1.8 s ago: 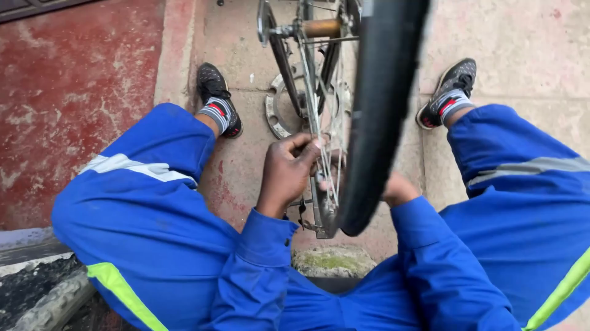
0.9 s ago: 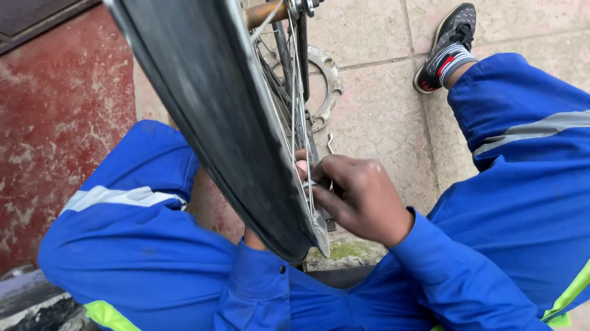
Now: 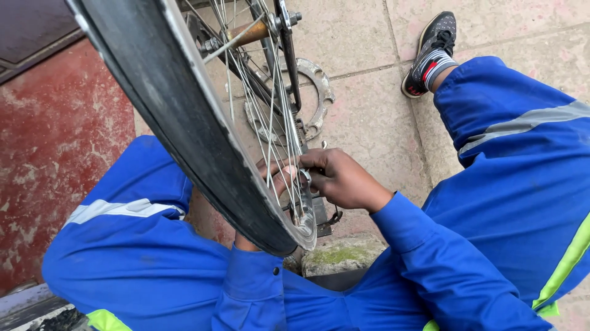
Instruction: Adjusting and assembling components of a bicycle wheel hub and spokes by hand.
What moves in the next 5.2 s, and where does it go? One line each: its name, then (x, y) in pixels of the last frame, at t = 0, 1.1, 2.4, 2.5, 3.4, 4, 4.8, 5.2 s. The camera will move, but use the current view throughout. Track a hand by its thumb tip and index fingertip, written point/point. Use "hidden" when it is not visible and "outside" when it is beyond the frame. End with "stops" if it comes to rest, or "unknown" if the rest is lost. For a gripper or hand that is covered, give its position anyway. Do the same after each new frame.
round metal spoke wrench: (305, 177) (300, 183) (303, 196) (306, 198) hidden hidden hidden (293, 184)
spoked bicycle wheel: (230, 101) (222, 101) (240, 101) (246, 100) (266, 100) (257, 102) (245, 101) (226, 102)
left hand: (275, 162)/(277, 161) (274, 165)/(278, 163) (286, 181)/(298, 174) (285, 182)/(296, 175) (280, 175)/(301, 178) (281, 172)/(293, 180) (279, 168)/(276, 154) (280, 166)/(278, 153)
right hand: (311, 175)/(294, 170) (297, 183)/(305, 191) (320, 192)/(291, 194) (320, 192)/(292, 191) (325, 205)/(306, 192) (297, 195)/(291, 182) (292, 181)/(284, 159) (284, 194)/(279, 179)

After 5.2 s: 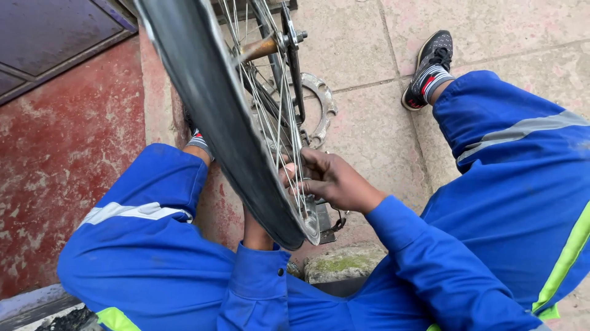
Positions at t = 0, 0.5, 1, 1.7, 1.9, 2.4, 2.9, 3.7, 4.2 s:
left hand: (294, 167)/(291, 155) (288, 170)/(287, 163) (280, 174)/(279, 167) (272, 176)/(272, 169) (270, 176)/(270, 169) (270, 174)/(270, 168) (269, 173)/(270, 168) (270, 173)/(271, 168) (273, 171)/(274, 166)
right hand: (296, 193)/(292, 180) (318, 190)/(310, 186) (299, 184)/(305, 177) (309, 192)/(314, 189) (295, 192)/(311, 187) (298, 187)/(302, 181) (304, 189)/(311, 183) (310, 178)/(303, 173) (311, 180)/(303, 180)

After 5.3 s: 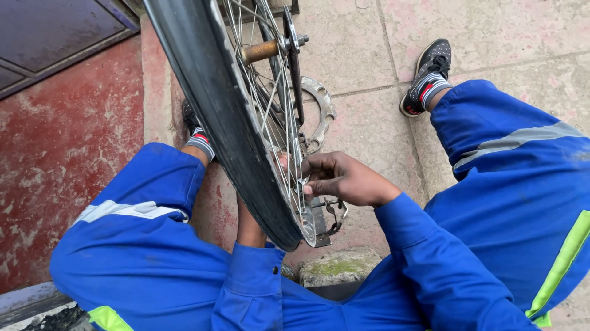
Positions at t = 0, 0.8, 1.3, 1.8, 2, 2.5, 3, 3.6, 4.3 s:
round metal spoke wrench: (303, 187) (304, 187) (301, 191) (302, 191) (300, 186) (300, 184) (307, 179) (315, 174) (327, 179)
spoked bicycle wheel: (247, 109) (245, 107) (235, 107) (235, 103) (230, 102) (219, 112) (327, 110) stops
left hand: (267, 168)/(267, 165) (264, 169)/(265, 166) (266, 168)/(268, 166) (279, 155)/(280, 154) (278, 154)/(281, 153) (280, 155)/(282, 157) (288, 150)/(292, 151) (295, 148)/(297, 145) (298, 148)/(302, 145)
right hand: (307, 190)/(301, 185) (313, 187)/(300, 186) (311, 188)/(297, 185) (314, 191)/(296, 185) (312, 189)/(295, 185) (307, 176)/(301, 173) (305, 191)/(306, 181) (314, 175)/(315, 164) (335, 177)/(325, 169)

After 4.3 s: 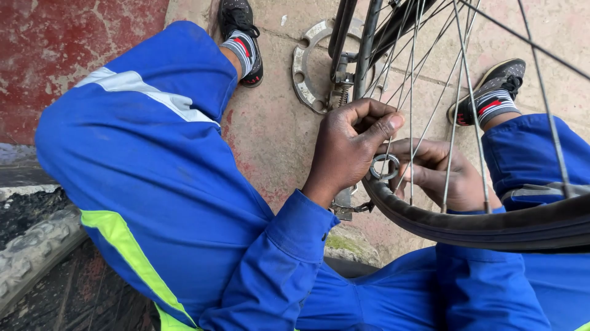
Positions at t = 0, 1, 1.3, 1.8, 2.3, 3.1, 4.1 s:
round metal spoke wrench: (384, 167) (393, 175) (385, 169) (374, 146) (387, 168) (384, 169) (376, 163)
spoked bicycle wheel: (470, 87) (456, 72) (457, 69) (461, 63) (454, 64) (461, 62) (464, 62)
left hand: (397, 123)/(395, 121) (395, 115)/(395, 119) (389, 114)/(390, 117) (377, 111)/(379, 111) (395, 133)/(391, 122) stops
right hand: (399, 170)/(383, 155) (420, 174)/(385, 158) (404, 172)/(378, 156) (351, 151)/(375, 152) (404, 168)/(388, 148) (404, 173)/(391, 153) (379, 171)/(376, 152)

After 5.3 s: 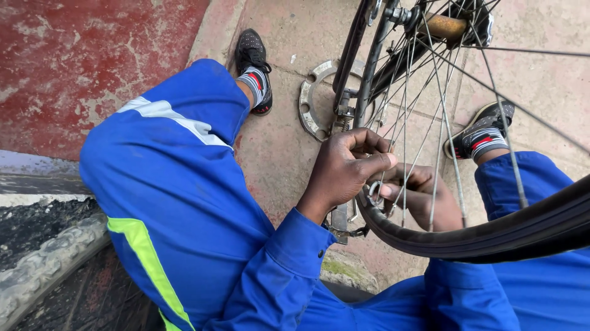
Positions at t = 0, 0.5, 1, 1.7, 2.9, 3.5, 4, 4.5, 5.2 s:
round metal spoke wrench: (375, 192) (377, 196) (391, 176) (375, 179) (377, 191) (371, 175) (378, 193) (373, 182) (370, 178)
left hand: (388, 161)/(386, 154) (390, 162)/(386, 154) (370, 148)/(377, 134) (376, 155)/(381, 145) (381, 155)/(386, 143) (379, 149)/(382, 144) (387, 151)/(383, 151) (386, 152)/(381, 150) (382, 152)/(374, 146)
right hand: (383, 194)/(374, 182) (390, 199)/(379, 184) (397, 180)/(397, 174) (386, 174)/(379, 166) (396, 189)/(385, 174) (348, 182)/(371, 180) (400, 187)/(386, 166) (356, 183)/(370, 179) (354, 189)/(368, 194)

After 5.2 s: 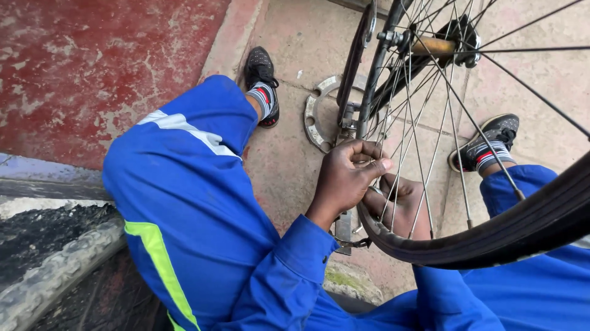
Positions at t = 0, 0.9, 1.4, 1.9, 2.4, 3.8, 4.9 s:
round metal spoke wrench: (375, 188) (378, 200) (376, 190) (418, 187) (382, 191) (384, 202) hidden
left hand: (387, 163)/(379, 157) (390, 159)/(379, 147) (391, 162)/(383, 154) (391, 161)/(390, 161) (391, 164)/(390, 159) (398, 167)/(396, 162) (391, 161)/(390, 156)
right hand: (360, 198)/(373, 203) (376, 207)/(384, 194) (361, 196)/(380, 208) (407, 185)/(414, 181) (381, 190)/(388, 175) (405, 199)/(391, 188) (369, 186)/(387, 188)

